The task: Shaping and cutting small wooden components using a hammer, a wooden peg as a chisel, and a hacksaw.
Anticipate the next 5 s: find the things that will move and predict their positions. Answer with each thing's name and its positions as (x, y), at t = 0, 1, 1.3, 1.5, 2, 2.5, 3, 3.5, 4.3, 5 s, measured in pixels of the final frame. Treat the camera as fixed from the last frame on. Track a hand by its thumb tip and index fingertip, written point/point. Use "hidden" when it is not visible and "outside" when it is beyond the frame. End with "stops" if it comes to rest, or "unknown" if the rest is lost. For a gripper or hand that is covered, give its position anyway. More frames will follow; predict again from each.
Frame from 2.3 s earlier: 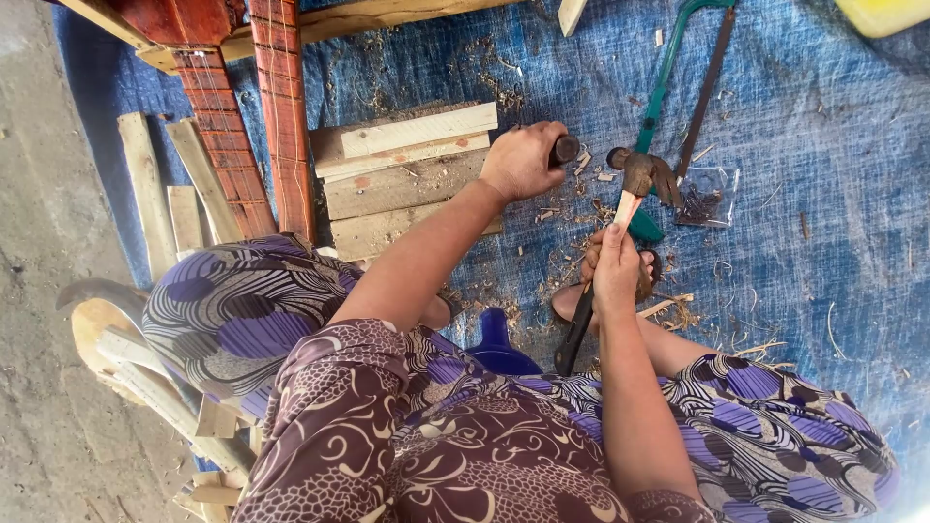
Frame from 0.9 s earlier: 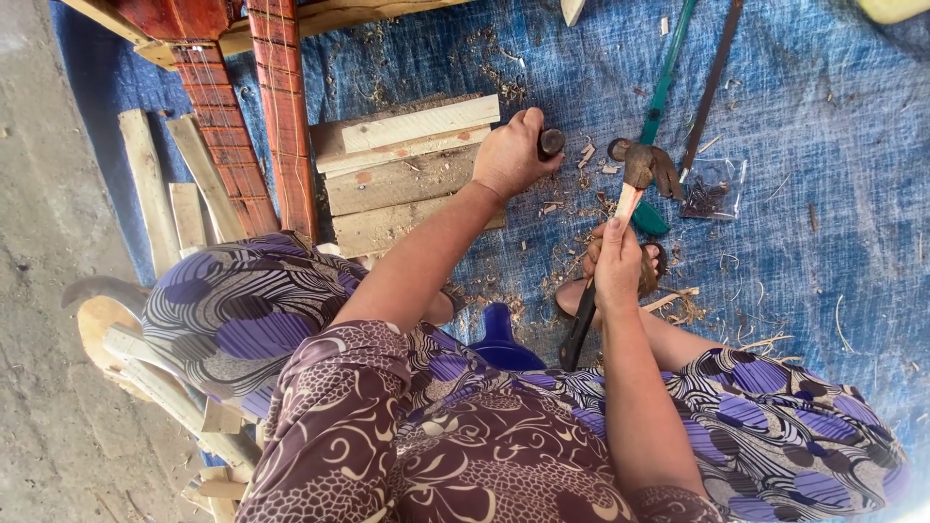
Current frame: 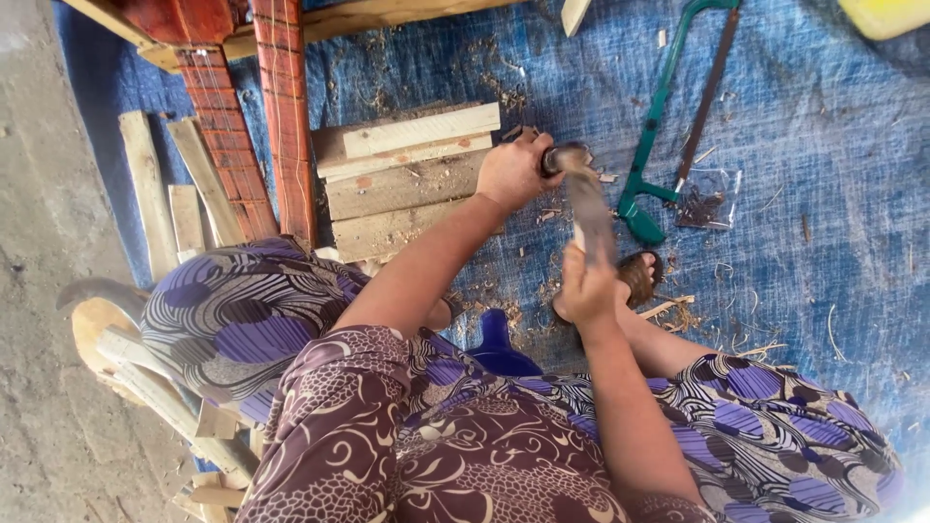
claw hammer: (584, 240) (597, 243) (614, 236) (613, 232) (613, 230) (584, 234) (610, 232) (601, 229) (596, 231) (582, 228)
chisel with dark wooden handle: (546, 160) (549, 155) (550, 135) (544, 136) (550, 147) (547, 153) (540, 128) (537, 133) (532, 138) (533, 143)
left hand: (557, 175)/(541, 151) (558, 171)/(545, 149) (556, 153)/(554, 121) (545, 154)/(550, 122) (546, 162)/(560, 134) (547, 169)/(562, 140) (544, 147)/(553, 113) (531, 151)/(541, 122) (530, 153)/(539, 124) (530, 161)/(538, 131)
right hand: (564, 248)/(575, 234) (591, 257)/(569, 260) (608, 251)/(586, 251) (605, 247)/(582, 249) (606, 245)/(583, 247) (578, 246)/(558, 246) (606, 244)/(579, 248) (599, 241)/(576, 248) (596, 245)/(569, 252) (566, 236)/(555, 240)

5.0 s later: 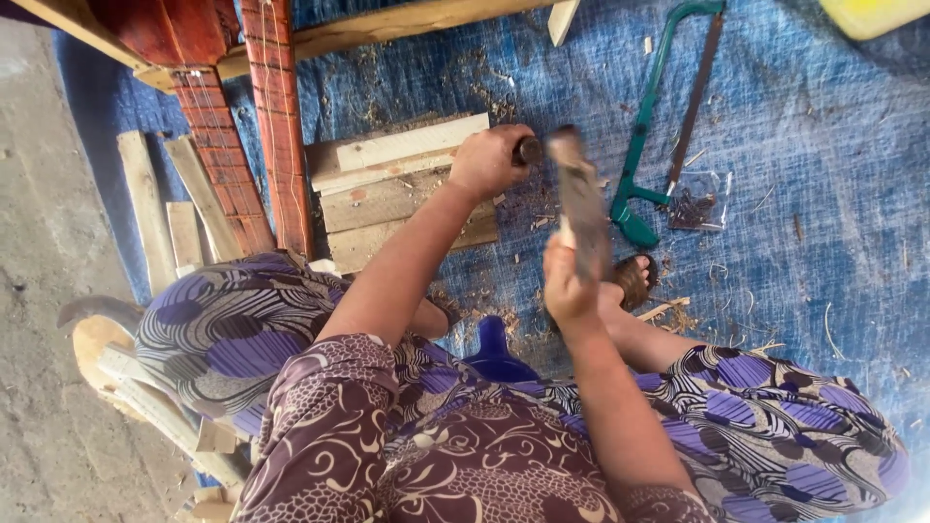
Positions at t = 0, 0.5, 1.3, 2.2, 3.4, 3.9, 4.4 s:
claw hammer: (573, 232) (625, 228) (605, 235) (560, 245) (543, 261) stops
chisel with dark wooden handle: (523, 151) (530, 139) (539, 155) (511, 98) (301, 201) (321, 166) (322, 155)
left hand: (522, 169)/(528, 140) (542, 159)/(540, 122) (536, 171)/(549, 142) (500, 96)/(504, 62) (284, 194)/(278, 152) (305, 174)/(290, 125) (317, 172)/(303, 124)
right hand: (556, 241)/(546, 246) (626, 246)/(587, 245) (603, 251)/(574, 247) (553, 247)/(561, 248) (516, 181)/(512, 153) (515, 218)/(508, 208) (517, 127)/(524, 130)

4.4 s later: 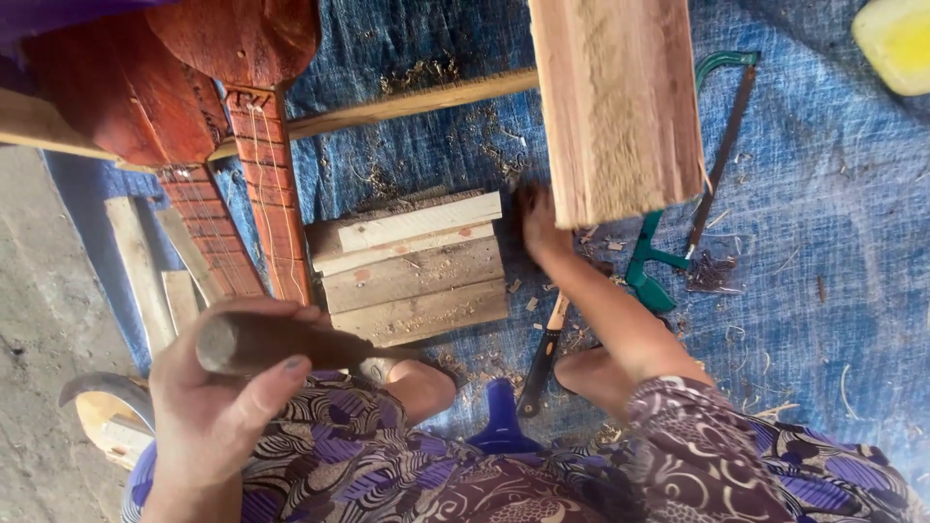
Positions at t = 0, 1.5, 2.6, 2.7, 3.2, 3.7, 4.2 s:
claw hammer: (558, 317) (584, 249) (629, 205) stops
chisel with dark wooden handle: (312, 347) (369, 374) (361, 348) (357, 351) (377, 378) outside (630, 380)
bunch of small wood pieces: (584, 241) (584, 241) (533, 300) (539, 311) (565, 328) (565, 335) (565, 344)
left hand: (307, 373)/(290, 310) (380, 417)/(363, 352) (385, 386)/(358, 325) (384, 394)/(356, 332) (408, 369)/(377, 328) (500, 327)/(462, 270) (426, 246)/(411, 221)
right hand: (525, 190)/(532, 185) (575, 240)/(590, 233) (506, 294)/(508, 277) (534, 311)/(521, 299) (541, 329)/(533, 293) (483, 347)/(488, 310) (645, 315)/(638, 305)

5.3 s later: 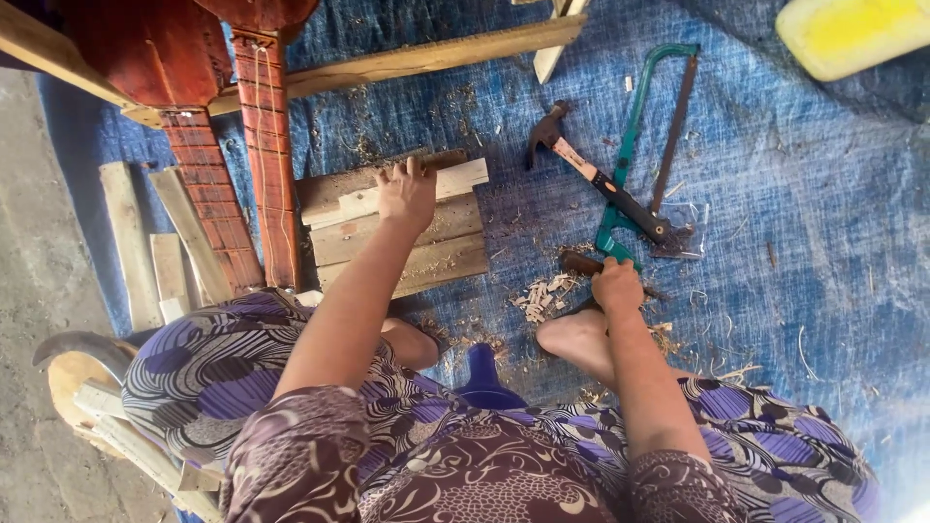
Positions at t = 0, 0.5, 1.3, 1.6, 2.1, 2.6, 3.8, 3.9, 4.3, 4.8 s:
claw hammer: (597, 179) (597, 179) (542, 189) (503, 204) (501, 211) stops
green hacksaw: (626, 153) (626, 153) (626, 153) (626, 153) (626, 153) (629, 136) (549, 243) (529, 242) (508, 229) (515, 208)
left hand: (426, 187)/(426, 174) (397, 315)/(394, 279) (355, 293)/(340, 254) (366, 297)/(354, 256) (385, 311)/(359, 278) (378, 333)/(363, 304) (455, 146)/(437, 160) (451, 145)/(435, 158) (451, 143)/(436, 155) (469, 145)/(440, 158)
right hand: (599, 274)/(609, 266) (620, 242)/(628, 227) (543, 254)/(561, 243) (489, 267)/(514, 260) (489, 166)/(496, 163) (597, 227)/(628, 218) (578, 393)/(579, 356) (560, 386)/(563, 344) (541, 375)/(548, 332) (541, 338)/(549, 300)

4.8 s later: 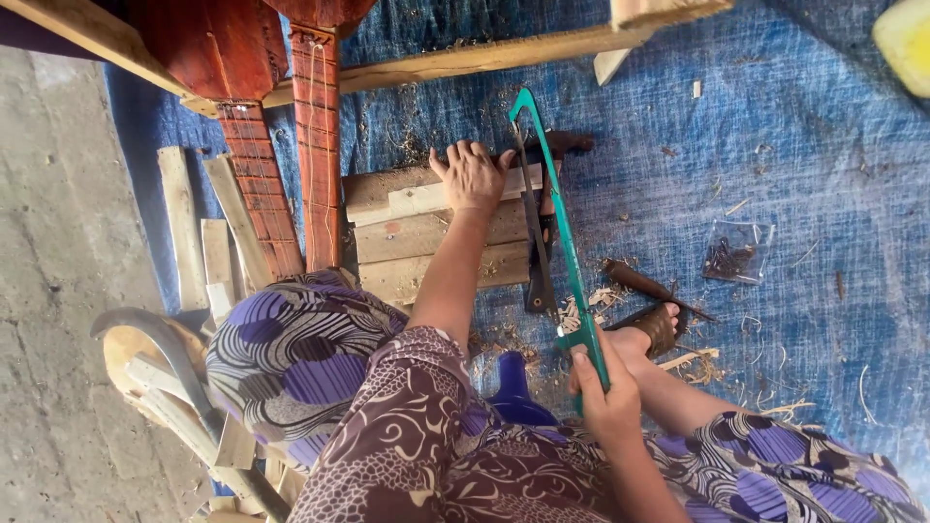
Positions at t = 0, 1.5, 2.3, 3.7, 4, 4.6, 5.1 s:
green hacksaw: (562, 227) (575, 189) (585, 263) (583, 256) (577, 208) (577, 189) (568, 195)
pale wooden strip: (465, 190) (480, 186) (478, 188) (484, 200) (484, 199) (486, 198) (493, 201)
left hand: (511, 148)/(480, 160) (514, 149)/(491, 158) (459, 163)/(421, 160) (522, 166)/(505, 168) (520, 167)/(503, 171) (523, 170)/(505, 172) (532, 176)/(514, 172)
right hand: (579, 360)/(589, 320) (599, 304)/(587, 273) (613, 393)/(605, 354) (620, 411)/(609, 370) (599, 321)/(591, 300) (594, 301)/(586, 277) (579, 320)/(583, 289)

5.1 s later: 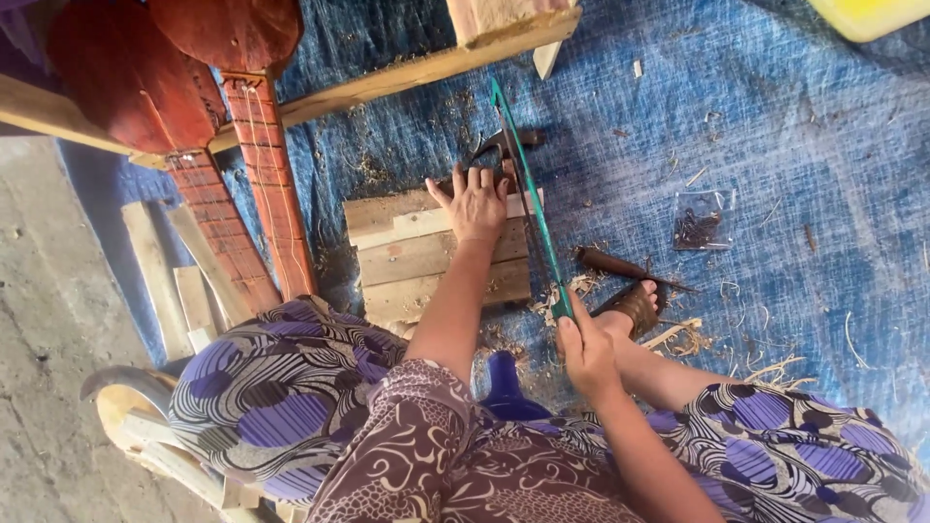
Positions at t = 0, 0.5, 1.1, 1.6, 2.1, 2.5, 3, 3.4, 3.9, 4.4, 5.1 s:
green hacksaw: (533, 200) (556, 237) (551, 219) (557, 252) (564, 267) (550, 216) (546, 223) (550, 215) (563, 259) (569, 267) (547, 229)
left hand: (505, 182)/(487, 180) (499, 182)/(487, 182) (498, 185)/(488, 182) (499, 185)/(482, 185) (499, 181)/(483, 180) (505, 191)/(482, 182) (500, 193)/(472, 193) (500, 191)/(473, 191) stops
right hand: (565, 322)/(566, 289) (595, 368)/(582, 338) (583, 343)/(577, 309) (595, 378)/(580, 351) (605, 407)/(591, 371) (581, 331)/(577, 303) (580, 338)/(576, 310) (590, 332)/(577, 301) (612, 395)/(601, 357) (622, 398)/(593, 382) (587, 346)/(583, 313)

